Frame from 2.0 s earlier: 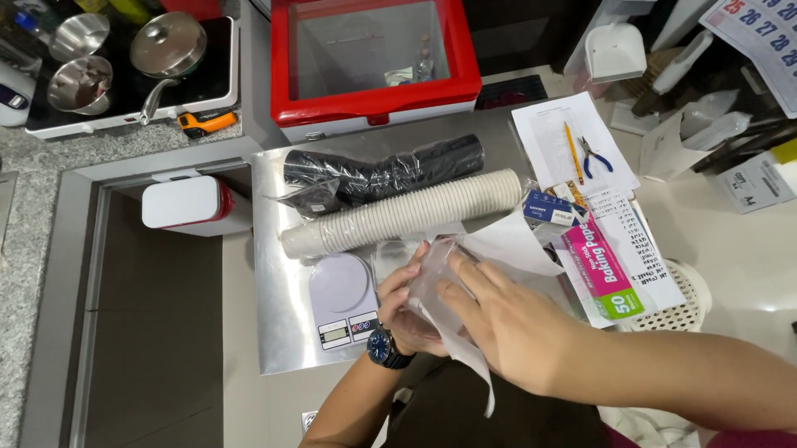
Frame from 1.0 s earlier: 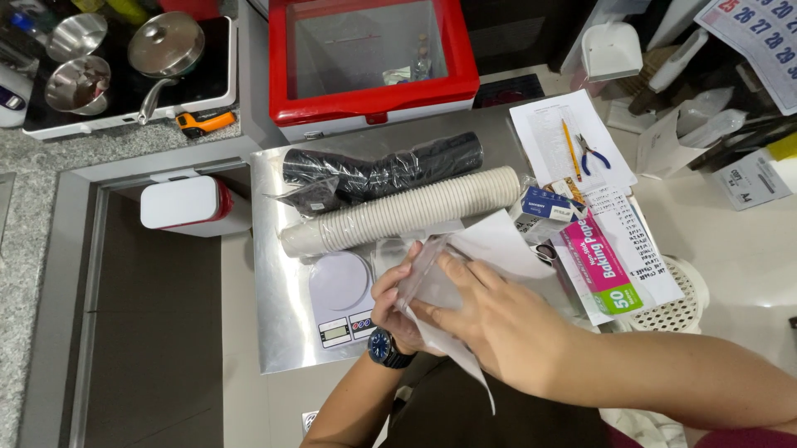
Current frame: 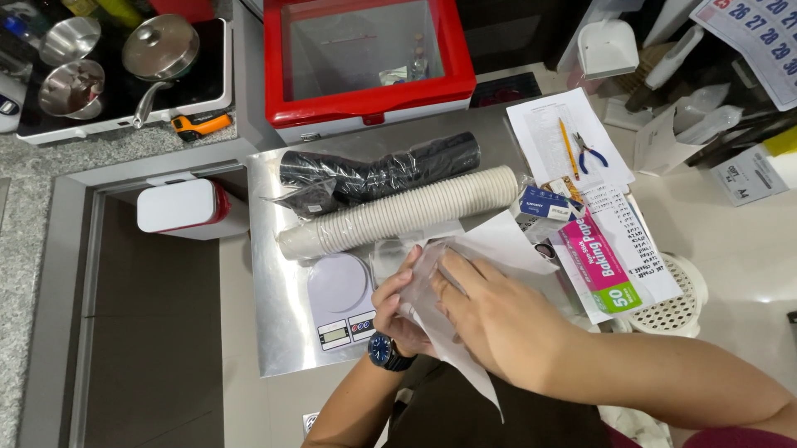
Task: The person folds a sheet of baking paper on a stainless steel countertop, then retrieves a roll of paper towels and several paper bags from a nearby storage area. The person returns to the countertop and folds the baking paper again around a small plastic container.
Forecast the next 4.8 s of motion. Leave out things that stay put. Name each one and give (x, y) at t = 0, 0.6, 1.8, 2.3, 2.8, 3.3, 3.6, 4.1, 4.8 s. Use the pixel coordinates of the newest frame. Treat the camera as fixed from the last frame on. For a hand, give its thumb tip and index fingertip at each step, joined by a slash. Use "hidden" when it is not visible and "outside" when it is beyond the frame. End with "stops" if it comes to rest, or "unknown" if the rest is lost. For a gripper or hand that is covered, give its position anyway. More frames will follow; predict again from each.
cut sheet of white baking paper: (451, 286) (455, 290) (439, 322) (433, 332) (438, 334) (429, 324) (412, 305) (416, 292) (458, 287)
small clear plastic container: (433, 289) (438, 301) (442, 323) (429, 322) (433, 317) (425, 309) (413, 296) (415, 292) (459, 289)
left hand: (459, 342)/(396, 300) (433, 316)/(398, 280) (433, 346)/(421, 268) (381, 278)/(450, 265) (394, 273)/(465, 262) (374, 274)/(463, 254) (368, 263)/(448, 246) (357, 264)/(416, 239) (429, 277)/(432, 277)
right hand: (451, 313)/(437, 284) (468, 332)/(428, 317) (473, 339)/(443, 322) (464, 346)/(422, 326) (467, 346)/(420, 331) (538, 348)/(458, 338) (497, 347)/(483, 234) (447, 332)/(455, 236) (483, 273)/(476, 268)

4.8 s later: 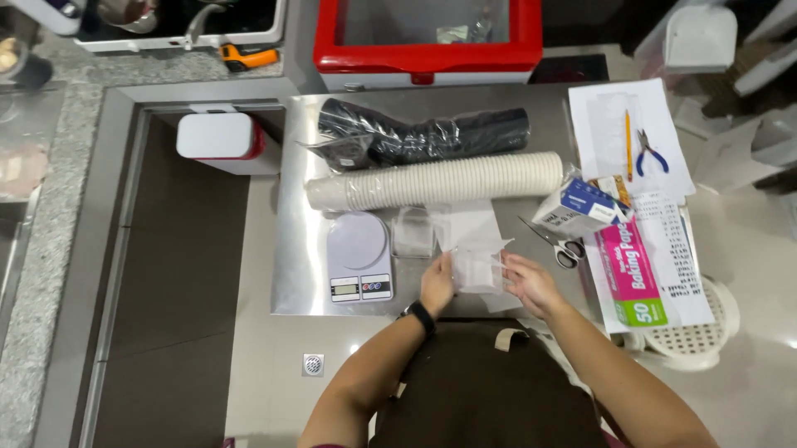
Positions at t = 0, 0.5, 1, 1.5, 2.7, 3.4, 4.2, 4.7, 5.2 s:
cut sheet of white baking paper: (477, 268) (496, 259) stops
small clear plastic container: (477, 270) (496, 257) stops
cream perforated plastic stool: (689, 321) (689, 321) (689, 321) (689, 321) (686, 313) (566, 394) (454, 378) (452, 339) (433, 355)
left hand: (449, 252)/(451, 253) (457, 257)/(458, 251) (460, 268)/(458, 269) (480, 358)/(473, 364) outside/(417, 445) (450, 382)/(444, 375) (442, 393)/(432, 386) (428, 345)/(422, 334) (424, 365)/(418, 349)
right hand: (506, 259)/(500, 253) (514, 255)/(516, 250) (560, 324)/(556, 327) (648, 433)/(627, 425) (676, 344)/(664, 348) (549, 431)/(547, 431) (503, 396)/(507, 394) (477, 348)/(479, 330) (455, 352)/(467, 358)

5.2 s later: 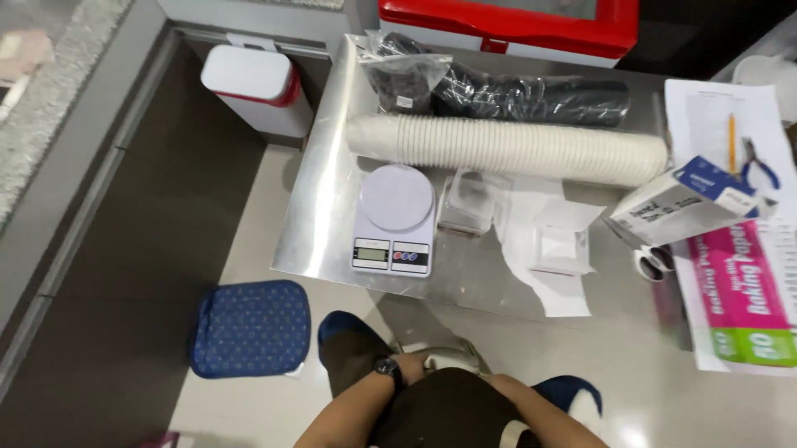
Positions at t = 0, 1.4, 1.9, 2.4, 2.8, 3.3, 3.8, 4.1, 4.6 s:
cut sheet of white baking paper: (559, 251) (559, 251) (543, 269) (521, 265) (521, 265) (527, 274) stops
small clear plastic container: (559, 249) (559, 249) (541, 268) (519, 265) (521, 265) (527, 270) stops
cream perforated plastic stool: (446, 363) (467, 379) hidden hidden hidden hidden hidden hidden hidden
left hand: (435, 373)/(427, 355) (479, 323)/(482, 312) (541, 305)/(521, 254) (490, 267)/(500, 253) (514, 265)/(510, 267) (521, 286)/(515, 283) (516, 290)/(518, 284) stops
right hand: (471, 366)/(481, 378) (576, 323)/(589, 314) (584, 272)/(587, 241) (570, 276)/(553, 268) (554, 265)/(541, 272) (541, 295)/(537, 288) (531, 291)/(528, 285) stops

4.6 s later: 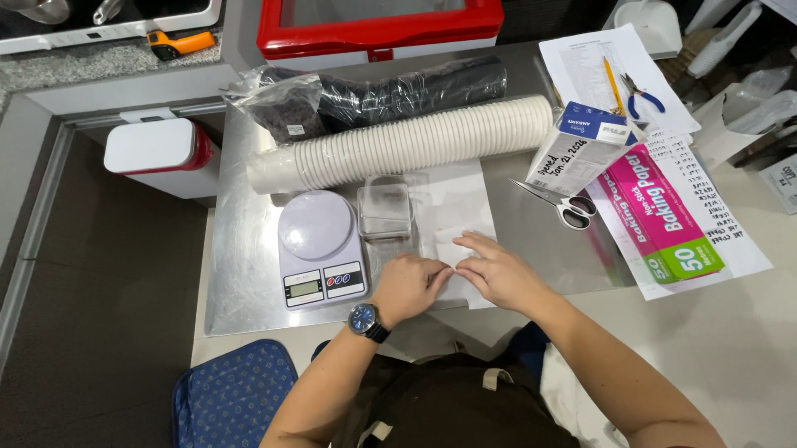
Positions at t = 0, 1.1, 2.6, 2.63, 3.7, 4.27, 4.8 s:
left hand: (449, 270)/(449, 271) (453, 279)/(450, 265) (447, 288)/(441, 276) (446, 288)/(442, 276) (452, 288)/(446, 264) (440, 268)/(447, 254) (458, 284)/(452, 281)
right hand: (460, 273)/(457, 270) (461, 279)/(456, 263) (460, 291)/(453, 277) (460, 291)/(453, 278) (467, 291)/(460, 263) (470, 274)/(465, 267) (464, 284)/(464, 282)

